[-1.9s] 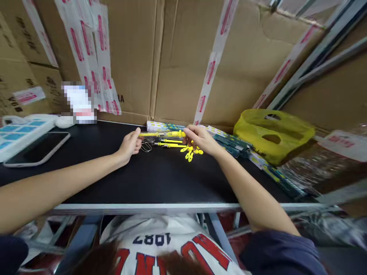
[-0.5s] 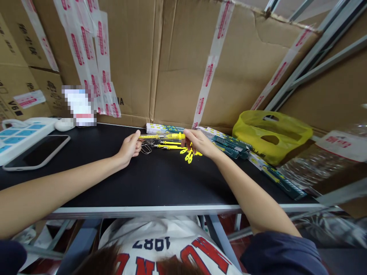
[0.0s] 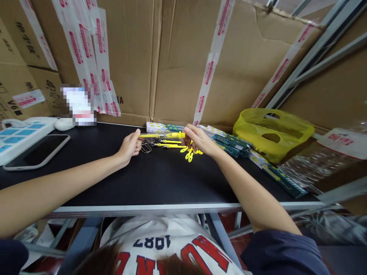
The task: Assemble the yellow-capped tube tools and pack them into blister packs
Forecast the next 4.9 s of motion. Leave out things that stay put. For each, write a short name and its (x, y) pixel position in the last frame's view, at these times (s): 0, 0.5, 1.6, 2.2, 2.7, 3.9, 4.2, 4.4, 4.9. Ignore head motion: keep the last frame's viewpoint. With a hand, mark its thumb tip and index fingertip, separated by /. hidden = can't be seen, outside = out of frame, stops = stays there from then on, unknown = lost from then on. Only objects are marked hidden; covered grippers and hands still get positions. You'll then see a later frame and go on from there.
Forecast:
left hand: (140, 130)/(141, 140) (140, 129)/(142, 140) (149, 136)/(151, 141) (151, 136)/(149, 141) (152, 137)/(149, 140) (140, 127)/(132, 127) (141, 127)/(133, 130) stops
right hand: (182, 129)/(184, 138) (181, 132)/(185, 136) (182, 134)/(185, 129) (184, 135)/(185, 128) (183, 137)/(186, 130) (179, 137)/(183, 131) stops

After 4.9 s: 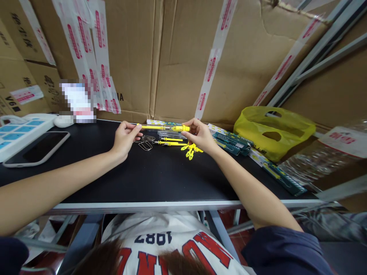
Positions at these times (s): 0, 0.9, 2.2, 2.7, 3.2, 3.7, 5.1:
left hand: (142, 126)/(134, 129) (142, 127)/(135, 130) (143, 128)/(143, 124) stops

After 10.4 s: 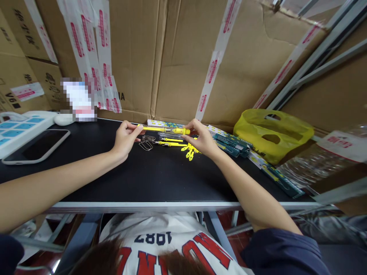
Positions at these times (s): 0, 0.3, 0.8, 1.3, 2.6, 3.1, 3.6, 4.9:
yellow-capped clear tube tool: (164, 130) (164, 130) (164, 130) (164, 130) (164, 130) (163, 130) (164, 129) (170, 139)
left hand: (143, 127)/(135, 129) (143, 127)/(135, 129) (144, 127)/(135, 129) (143, 127)/(135, 128) (144, 125)/(135, 127) (143, 126)/(135, 128) (143, 126)/(135, 128) (158, 156)/(161, 150)
right hand: (180, 137)/(185, 132) (180, 139)/(185, 133) (181, 137)/(185, 132) (180, 138)/(185, 132) (181, 137)/(184, 132) (180, 139)/(184, 133) (182, 136)/(185, 132) (185, 129)/(183, 124)

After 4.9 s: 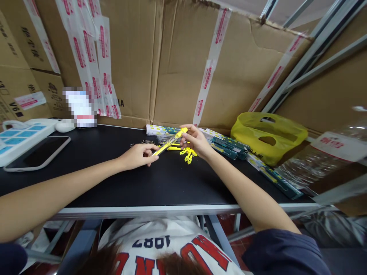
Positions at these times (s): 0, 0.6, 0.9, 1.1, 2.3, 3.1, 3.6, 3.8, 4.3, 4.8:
yellow-capped clear tube tool: (169, 144) (137, 138) (140, 141) (140, 142) (143, 157) (143, 164) stops
left hand: (157, 160)/(160, 154) (143, 133)/(142, 133) (144, 134)/(143, 136) (144, 134)/(143, 134) (154, 144)/(154, 146) (157, 154)/(156, 154) (157, 155)/(157, 155) (160, 153)/(156, 156) (160, 147)/(154, 154) (158, 144)/(158, 155)
right hand: (182, 134)/(181, 128) (168, 153)/(165, 152) (152, 155)/(152, 153) (144, 152)/(145, 145) (163, 150)/(167, 151) (164, 147)/(162, 146) (166, 147)/(162, 148) (164, 149)/(161, 151) (160, 148)/(169, 140) (158, 148)/(166, 148)

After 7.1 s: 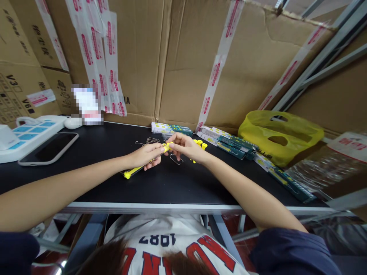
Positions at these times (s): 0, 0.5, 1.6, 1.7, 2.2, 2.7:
bent metal wire clip: (175, 158) (176, 158) (177, 153) (173, 152) (173, 148) (171, 149)
right hand: (169, 145)/(169, 144) (168, 147)/(167, 144) (176, 148)/(176, 145) (171, 145)/(175, 142) (171, 139)/(176, 138) (173, 143)/(173, 144)

